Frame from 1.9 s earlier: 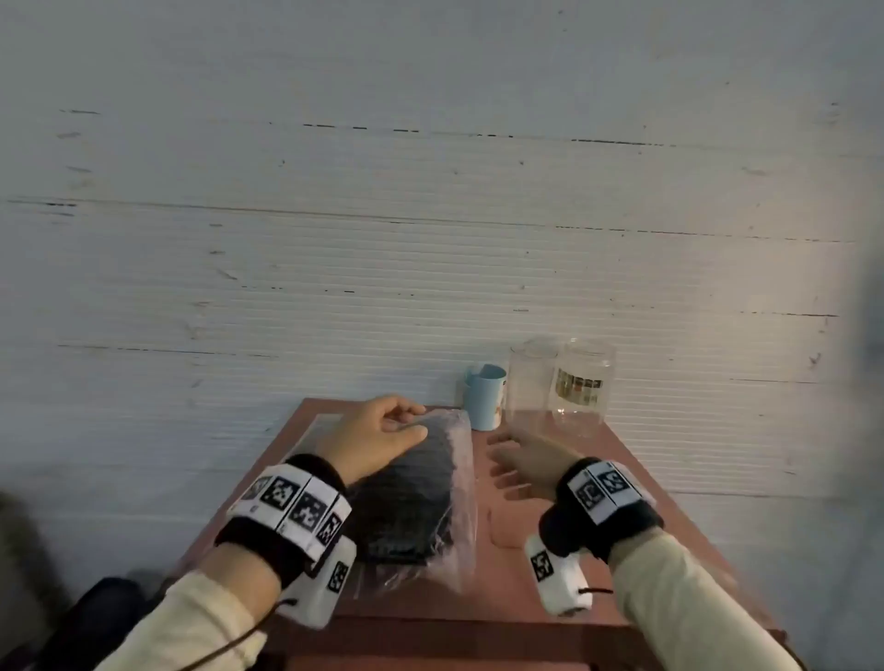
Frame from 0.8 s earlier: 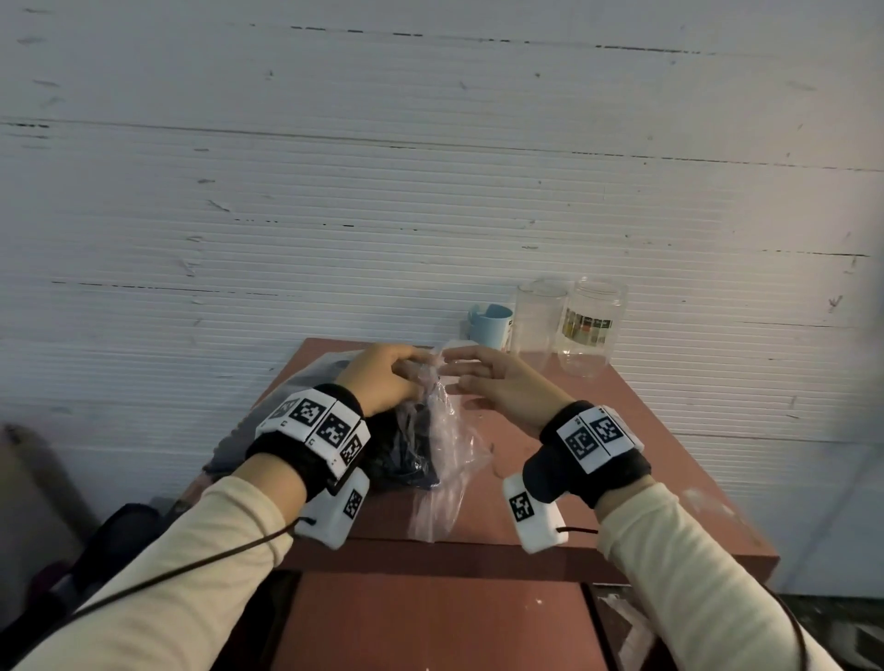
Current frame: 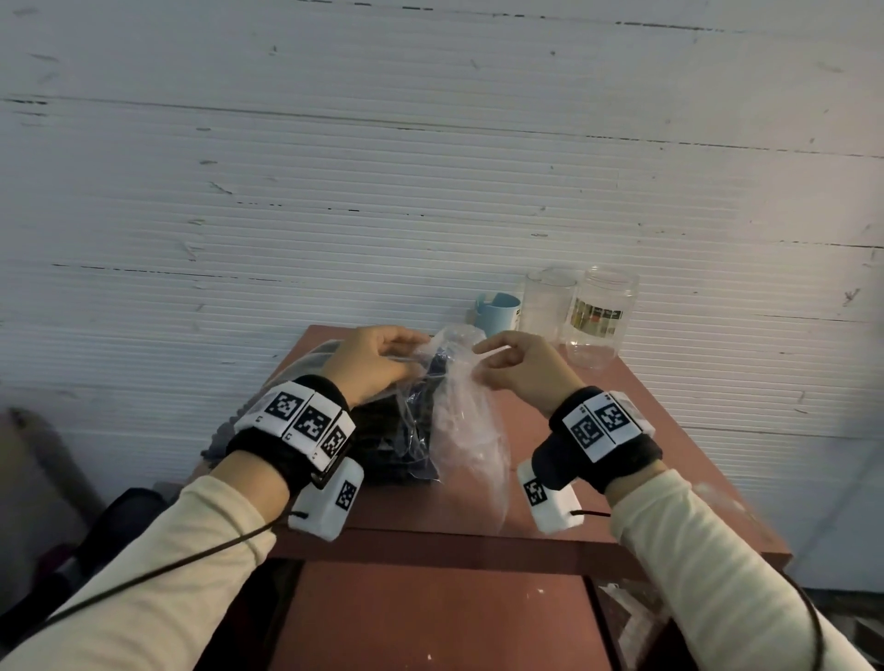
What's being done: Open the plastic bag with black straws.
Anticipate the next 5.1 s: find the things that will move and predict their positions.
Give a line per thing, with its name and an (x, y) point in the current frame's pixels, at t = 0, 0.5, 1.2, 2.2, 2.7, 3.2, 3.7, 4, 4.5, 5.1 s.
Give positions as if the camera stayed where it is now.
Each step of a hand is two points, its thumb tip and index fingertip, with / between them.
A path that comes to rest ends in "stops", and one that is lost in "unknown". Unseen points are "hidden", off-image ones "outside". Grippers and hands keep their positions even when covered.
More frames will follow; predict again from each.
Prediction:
clear plastic bag of black straws: (394, 426) (411, 422) (420, 430) (424, 434) (418, 440) (419, 440) (417, 437) (409, 438) (411, 435) (411, 425)
left hand: (423, 371)/(429, 339) (453, 363)/(459, 347) (462, 379)/(463, 354) (486, 353)/(481, 335) (468, 368)/(470, 349) (465, 378)/(468, 363) (459, 359)/(458, 353) (423, 397)/(429, 346) (428, 410)/(444, 352) (434, 355)/(407, 338)
right hand: (474, 375)/(474, 355) (486, 376)/(476, 366) (531, 338)/(525, 325) (483, 367)/(479, 347) (486, 378)/(478, 358) (496, 382)/(473, 375) (528, 365)/(501, 361) (548, 430)/(527, 370) (528, 395)/(491, 338) (506, 389)/(488, 369)

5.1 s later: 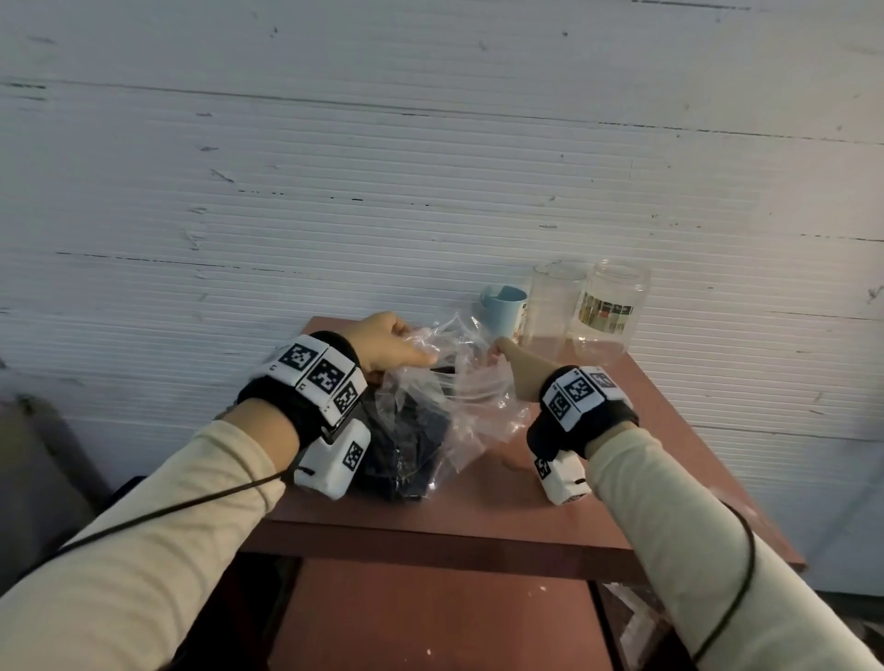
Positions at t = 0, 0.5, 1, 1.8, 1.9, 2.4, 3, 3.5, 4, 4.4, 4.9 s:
clear plastic bag of black straws: (412, 422) (400, 413) (429, 363) (439, 402) (442, 407) (446, 402) (460, 419) (458, 422) (458, 352) (462, 357) (467, 359)
left hand: (436, 350)/(409, 332) (394, 352)/(406, 333) (429, 287)/(442, 247) (401, 339)/(407, 339) (413, 337)/(407, 336) (405, 325)/(419, 314) (424, 377)/(413, 363) (425, 387)/(407, 389) (412, 370)/(412, 330) (424, 349)/(415, 306) (431, 350)/(405, 303)
right hand: (511, 386)/(493, 365) (454, 360)/(460, 346) (489, 271)/(482, 263) (509, 361)/(510, 344) (507, 364)/(514, 347) (547, 342)/(543, 338) (562, 355)/(541, 377) (507, 424)/(521, 386) (508, 365)/(519, 294) (522, 295)/(520, 243) (521, 307)/(516, 252)

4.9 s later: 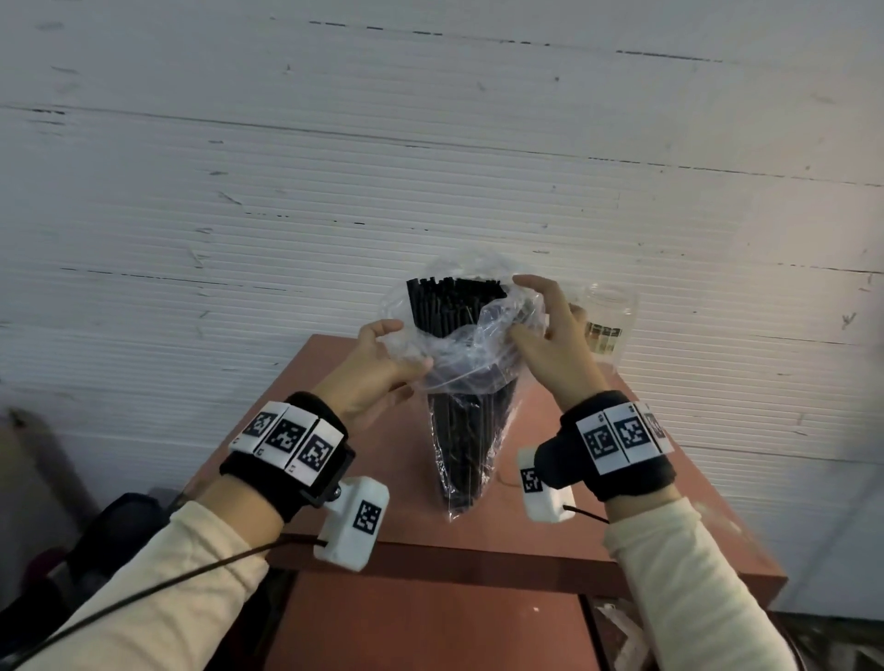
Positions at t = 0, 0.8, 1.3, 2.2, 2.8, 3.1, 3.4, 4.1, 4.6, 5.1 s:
clear plastic bag of black straws: (464, 376) (466, 381) (480, 388) (480, 411) (477, 421) (475, 427) (474, 428) (466, 428) (465, 388) (462, 397)
left hand: (430, 368)/(406, 323) (433, 403)/(417, 353) (435, 325)/(438, 337) (439, 330)/(430, 323) (426, 332)/(451, 330) (452, 339)/(442, 347) (425, 330)/(438, 324) (403, 387)/(402, 373) (408, 352)/(419, 309) (453, 396)/(424, 324)
right hand: (516, 328)/(511, 277) (533, 335)/(535, 337) (544, 298)/(535, 314) (522, 339)/(531, 351) (522, 327)/(510, 325) (499, 339)/(513, 354) (500, 331)/(499, 341) (539, 382)/(519, 354) (550, 328)/(540, 314) (539, 313)/(534, 288)

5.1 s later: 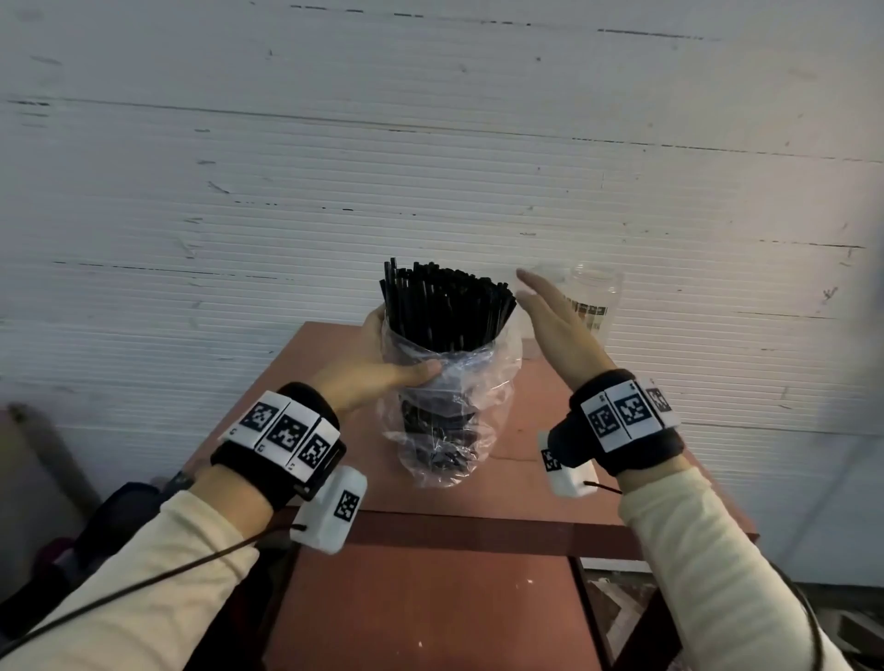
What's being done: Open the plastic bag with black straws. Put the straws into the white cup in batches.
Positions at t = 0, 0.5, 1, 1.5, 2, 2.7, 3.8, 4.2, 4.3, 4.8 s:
clear plastic bag of black straws: (447, 374) (453, 380) (465, 393) (467, 377) (393, 356) (393, 372) (399, 364) (401, 370) (400, 373) (392, 379)
pale blue-white printed cup: (481, 299) (481, 299) (481, 299) (481, 299) (481, 299) (481, 299) (469, 308) (512, 327) (529, 339) (551, 366)
left hand: (439, 371)/(410, 304) (410, 330)/(397, 292) (430, 340)/(441, 316) (437, 317)/(434, 278) (385, 327)/(395, 286) (419, 355)/(414, 322) (425, 354)/(423, 324) (425, 359)/(420, 328) (425, 363)/(420, 331) (418, 368)/(418, 336)
right hand: (519, 290)/(516, 267) (447, 289)/(445, 248) (440, 295)/(441, 262) (472, 278)/(457, 255) (449, 299)/(446, 284) (488, 314)/(514, 309) (471, 319)/(500, 304) (513, 331)/(543, 316) (525, 338)/(561, 323) (548, 339)/(593, 318)

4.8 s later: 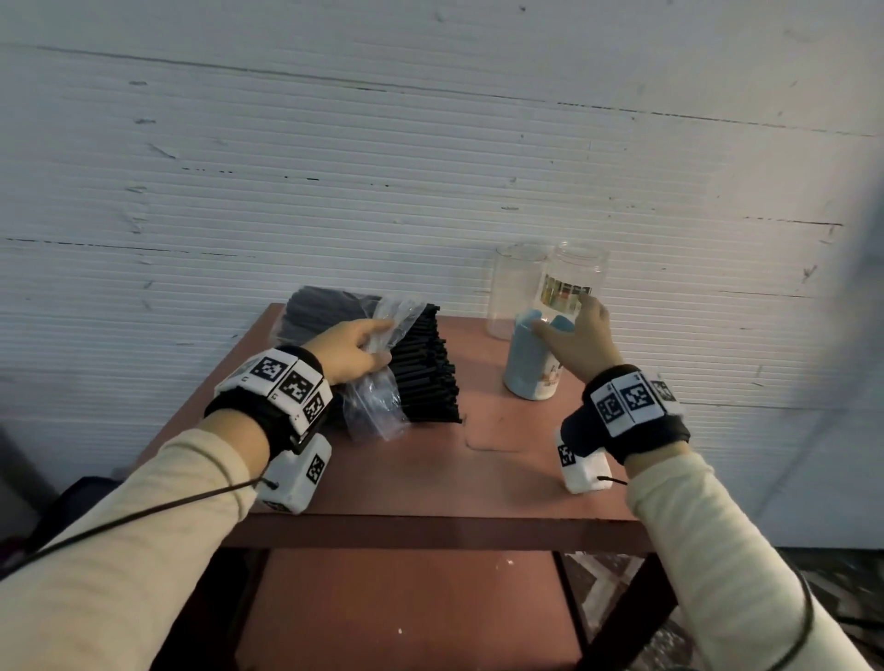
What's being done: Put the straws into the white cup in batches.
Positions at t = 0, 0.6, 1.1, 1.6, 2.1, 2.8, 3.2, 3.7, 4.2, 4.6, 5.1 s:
clear plastic bag of black straws: (362, 371) (355, 370) (349, 373) (348, 373) (352, 369) (319, 369) stops
pale blue-white printed cup: (536, 356) (556, 359) stops
bunch of black straws: hidden hidden (424, 365) (425, 366) (440, 357) (491, 331) (539, 265) (529, 364) (543, 353) (529, 368) (536, 366)
left hand: (392, 356)/(392, 320) (390, 346)/(391, 302) (383, 354)/(384, 312) (384, 355)/(382, 308) (390, 343)/(377, 292) (481, 339)/(476, 334) (562, 281)/(552, 272) (571, 365)/(559, 346) (581, 343)/(568, 318) (564, 367)/(557, 360) (569, 397)/(555, 396)
right hand: (532, 323)/(578, 300) (408, 364)/(408, 355) (440, 358)/(435, 355) (441, 352)/(436, 349) (474, 338)/(470, 337) (515, 313)/(508, 302) (567, 226)/(569, 174) (522, 292)/(507, 279) (523, 260)/(514, 243) (510, 290)/(504, 270) (523, 293)/(519, 280)

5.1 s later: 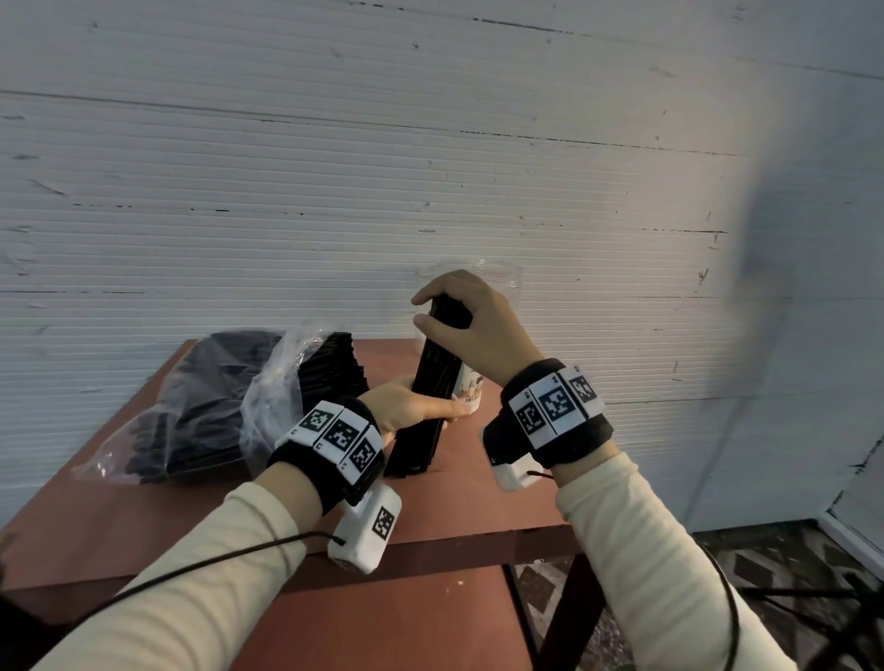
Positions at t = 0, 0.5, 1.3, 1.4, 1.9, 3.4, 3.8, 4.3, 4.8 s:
clear plastic bag of black straws: (228, 408) (228, 408) (228, 408) (228, 408) (228, 408) (255, 405) stops
pale blue-white printed cup: (467, 387) (467, 387) (467, 387) (464, 366) (468, 384) (467, 373) stops
bunch of black straws: (432, 385) (432, 369) (549, 271) (549, 263) (488, 319) (462, 323) stops
left hand: (476, 411)/(465, 411) (475, 387)/(451, 411) (499, 361)/(445, 297) (493, 375)/(435, 317) (486, 396)/(475, 366) (306, 353)/(311, 326) (295, 395)/(291, 348) stops
right hand: (419, 314)/(415, 302) (422, 310)/(446, 273) (529, 259)/(534, 261) (531, 249)/(538, 253) (466, 319)/(484, 319) (340, 375)/(339, 371) (334, 408)/(331, 398) (347, 401)/(342, 396) (338, 406)/(339, 393)

